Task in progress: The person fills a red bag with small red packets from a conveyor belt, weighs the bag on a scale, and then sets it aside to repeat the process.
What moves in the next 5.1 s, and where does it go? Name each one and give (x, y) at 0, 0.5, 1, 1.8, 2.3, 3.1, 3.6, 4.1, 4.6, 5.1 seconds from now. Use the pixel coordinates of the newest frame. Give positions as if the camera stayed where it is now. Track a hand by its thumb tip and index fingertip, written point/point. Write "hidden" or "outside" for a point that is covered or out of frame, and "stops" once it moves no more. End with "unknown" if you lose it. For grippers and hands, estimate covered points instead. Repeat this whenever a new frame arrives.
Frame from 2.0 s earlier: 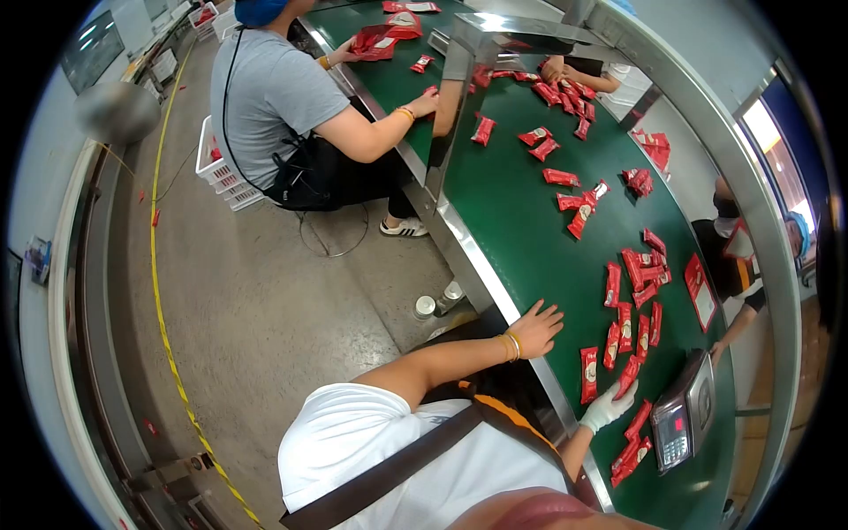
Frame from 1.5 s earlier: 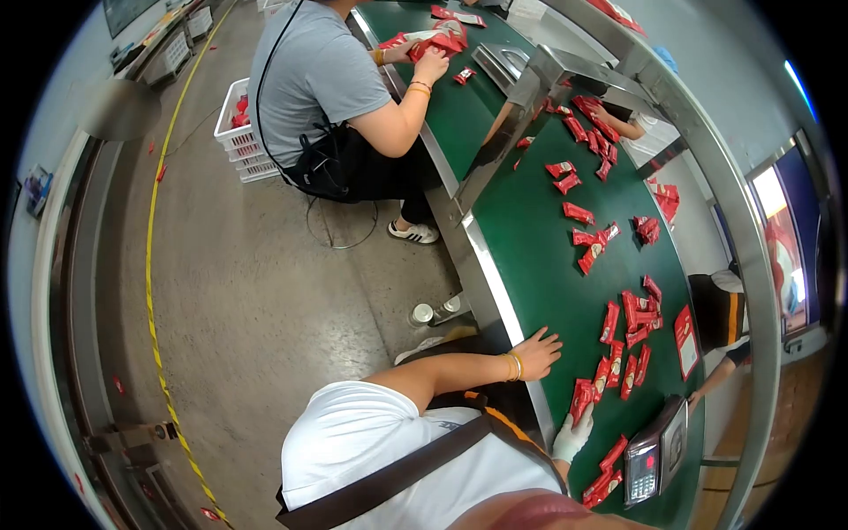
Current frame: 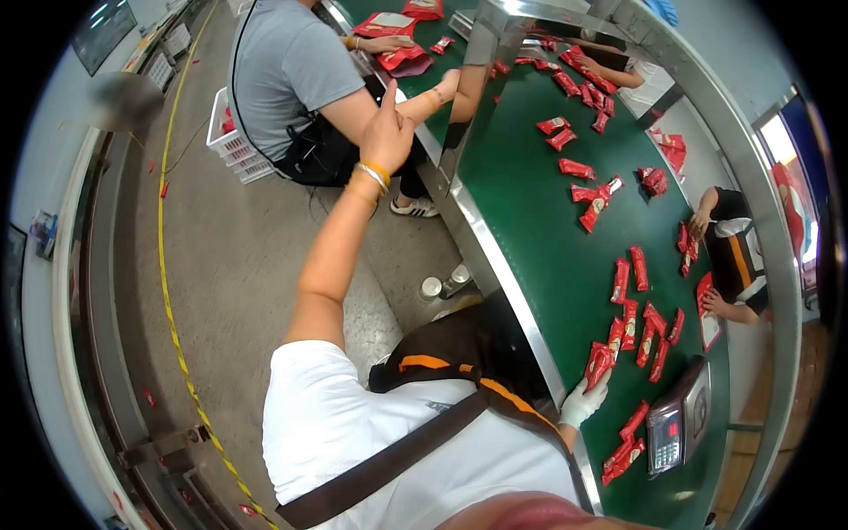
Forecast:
red bag with white label: hidden hidden hidden hidden (543, 181) (529, 190) (529, 192) (579, 277) (591, 233) (535, 279)
red bag with white label: hidden hidden hidden hidden (554, 141) (603, 349) stops
left hand: (407, 115)/(392, 83) (412, 48)/(410, 51) (432, 39)/(410, 29) (393, 62)/(392, 60) (534, 208)/(555, 176) (539, 155)/(557, 163) (542, 157)/(541, 155) (585, 245)/(581, 237) (573, 225)/(569, 220) (521, 289)/(516, 261)

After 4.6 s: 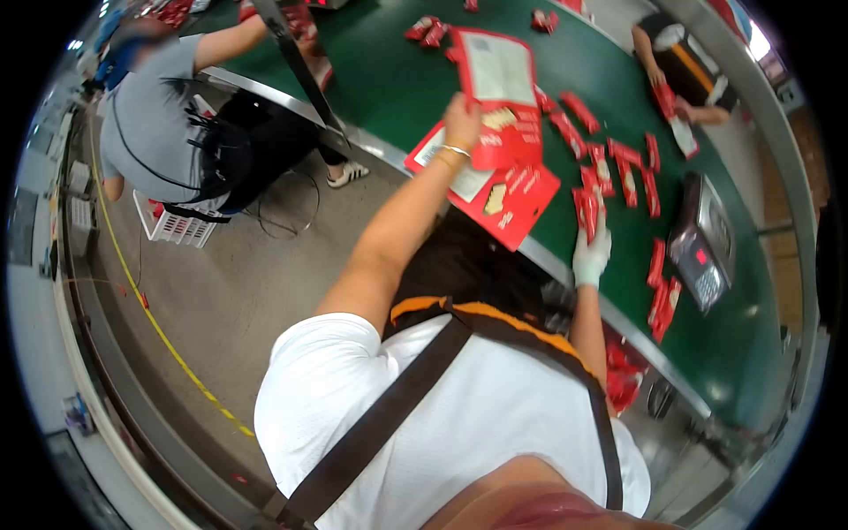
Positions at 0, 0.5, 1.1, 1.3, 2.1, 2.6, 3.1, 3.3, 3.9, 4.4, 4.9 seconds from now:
red bag with white label: (500, 99) (465, 170) (468, 162) (492, 167) (489, 167) (485, 162) (518, 192) stops
bunch of small red packets: (586, 212) (584, 213) (585, 211) (585, 211) (580, 216) (539, 209) hidden hidden hidden hidden hidden
small red packet: (592, 185) (592, 185) (592, 185) (592, 185) (592, 185) (592, 185) (592, 185) (592, 185) (592, 185) (603, 160) (585, 241)
small red packet: (602, 170) (602, 170) (602, 170) (602, 170) (602, 170) (602, 170) (602, 170) (602, 170) (602, 170) (601, 153) (585, 233)
left hand: (476, 101)/(471, 98) (456, 188)/(437, 165) (476, 221)/(495, 206) (514, 216)/(527, 201) (539, 197)/(535, 173) (524, 199)/(523, 194) (532, 170)/(544, 156) (527, 162)/(531, 157) (519, 172)/(525, 142) (518, 173)/(523, 144) unknown
right hand: (583, 228)/(603, 208) (583, 228)/(601, 208) (583, 227)/(602, 206) (584, 228)/(602, 207) (580, 235)/(595, 212) (541, 223)/(545, 193) (515, 200)/(512, 191) (520, 208)/(516, 201) (552, 214)/(551, 214) (606, 172)/(616, 157) (590, 262)/(603, 238)

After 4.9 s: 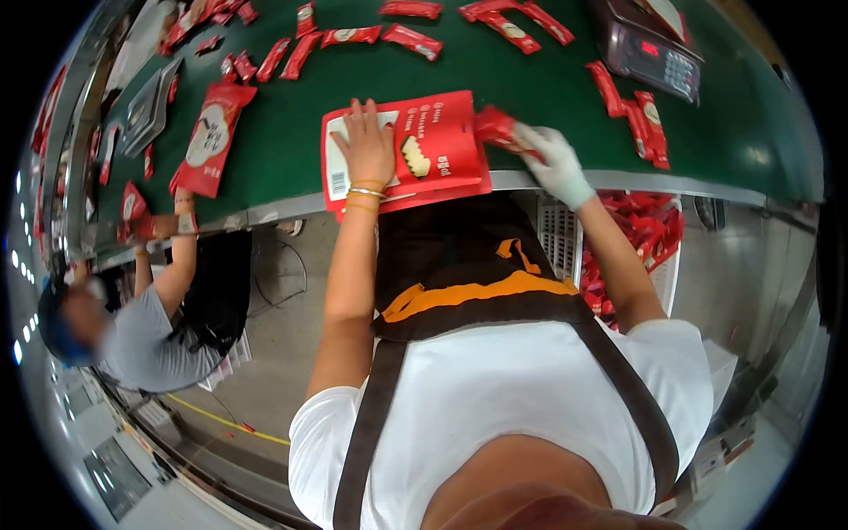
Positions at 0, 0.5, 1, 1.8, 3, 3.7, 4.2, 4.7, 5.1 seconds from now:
red bag with white label: (404, 146) (406, 147) (405, 147) (403, 149) (395, 148) (394, 149) (394, 124) (651, 15) (670, 36)
right hand: (525, 150)/(517, 119) (465, 129)/(462, 125) (624, 111)/(630, 86) (474, 129)/(457, 114) (435, 127)/(429, 115) (403, 142)/(396, 130) (442, 126)/(441, 113) (665, 31)/(662, 39) (692, 141)/(683, 147)

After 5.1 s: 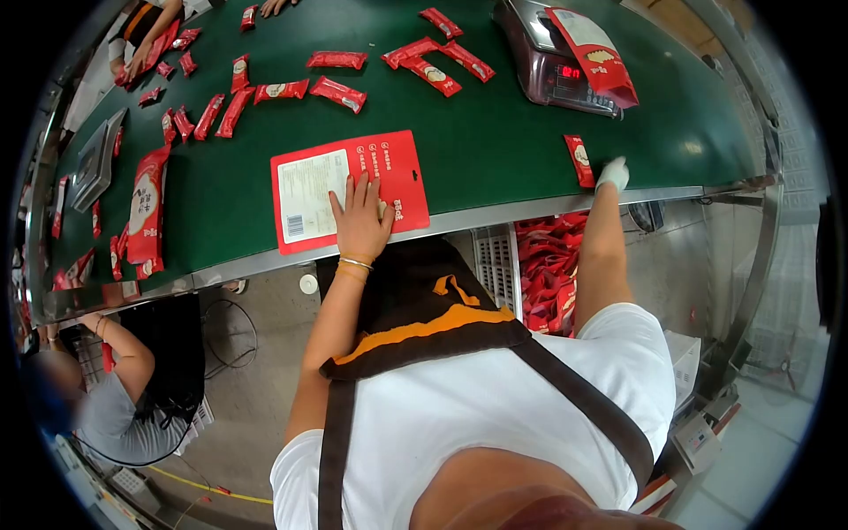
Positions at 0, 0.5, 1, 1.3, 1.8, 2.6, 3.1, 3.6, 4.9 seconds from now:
red bag with white label: (591, 56) (591, 56) (591, 56) (606, 67) (633, 92) (646, 295) hidden hidden hidden
red bag with white label: (350, 191) (350, 191) (350, 191) (350, 191) (350, 191) (350, 191) (350, 190) (335, 200) (323, 201)
small red packet: (579, 160) (579, 156) (485, 99) (485, 99) (485, 99) (485, 99) (485, 99) (472, 101) (410, 182)
small red packet: (432, 76) (432, 76) (432, 76) (432, 76) (432, 76) (432, 76) (432, 76) (432, 76) (399, 178)
right hand: (620, 153)/(611, 161) (586, 145)/(590, 147) (565, 77)/(576, 93) (612, 72)/(618, 71) (625, 68)/(625, 70) (659, 292)/(663, 294) (587, 216)/(586, 208) (488, 100)/(470, 80) (432, 197)/(415, 167)

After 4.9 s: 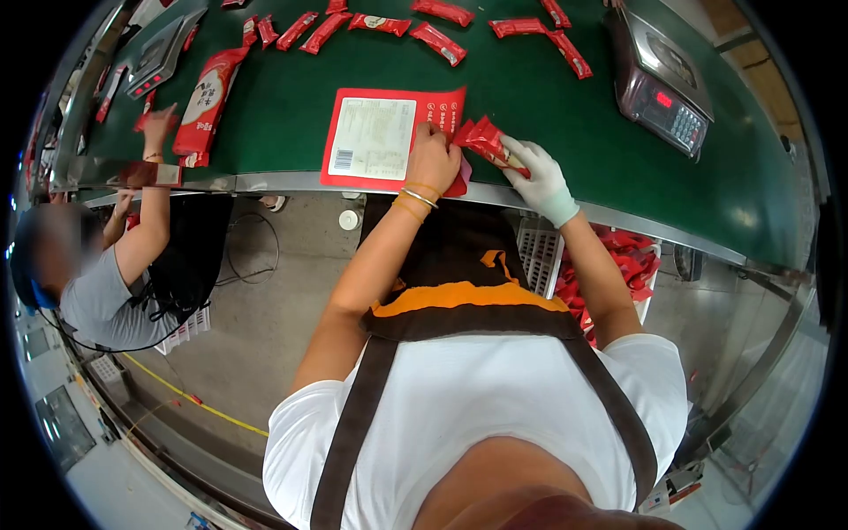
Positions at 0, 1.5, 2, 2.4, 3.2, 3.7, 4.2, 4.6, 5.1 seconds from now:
small red packet: (437, 42) (437, 42) (427, 44) (367, 23) hidden hidden hidden hidden hidden
small red packet: (379, 24) (379, 24) (379, 24) (363, 15) hidden hidden hidden hidden hidden
small red packet: (325, 32) (325, 32) (325, 32) (325, 32) (325, 32) (325, 32) (325, 51) (390, 49) (390, 49)
pair of small red packets: hidden hidden hidden hidden hidden (470, 34) (470, 34) (446, 35) (460, 36)
left hand: (453, 141)/(447, 137) (364, 105)/(358, 79) (386, 116)/(370, 88) (385, 117)/(371, 91) (391, 112)/(371, 84) (396, 116)/(382, 91) stops
right hand: (508, 167)/(503, 133) (420, 152)/(405, 136) (435, 52)/(427, 24) (378, 24)/(364, 6) (432, 149)/(418, 132) (428, 33)/(426, 36) (328, 55)/(327, 44) (460, 30)/(465, 10) (473, 58)/(468, 32)

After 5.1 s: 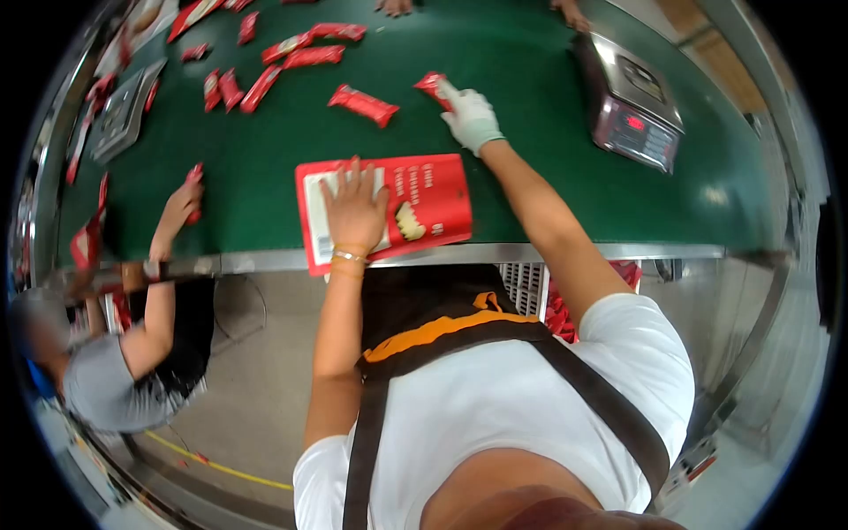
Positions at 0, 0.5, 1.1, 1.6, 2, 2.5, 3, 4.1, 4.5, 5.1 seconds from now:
small red packet: (363, 105) (363, 105) (363, 105) (363, 105) (363, 105) (363, 105) (363, 105) (629, 88) (637, 96) (582, 92)
pair of small red packets: (437, 91) (629, 58) (640, 92) (598, 85) (529, 141) (472, 198) hidden hidden hidden hidden
right hand: (449, 109)/(442, 81) (625, 72)/(635, 55) (616, 105)/(620, 90) (603, 100)/(606, 71) (533, 154)/(536, 126) (470, 208)/(459, 187) (400, 207)/(384, 191) (644, 92)/(647, 86) (582, 162)/(581, 168) (585, 105)/(592, 92)

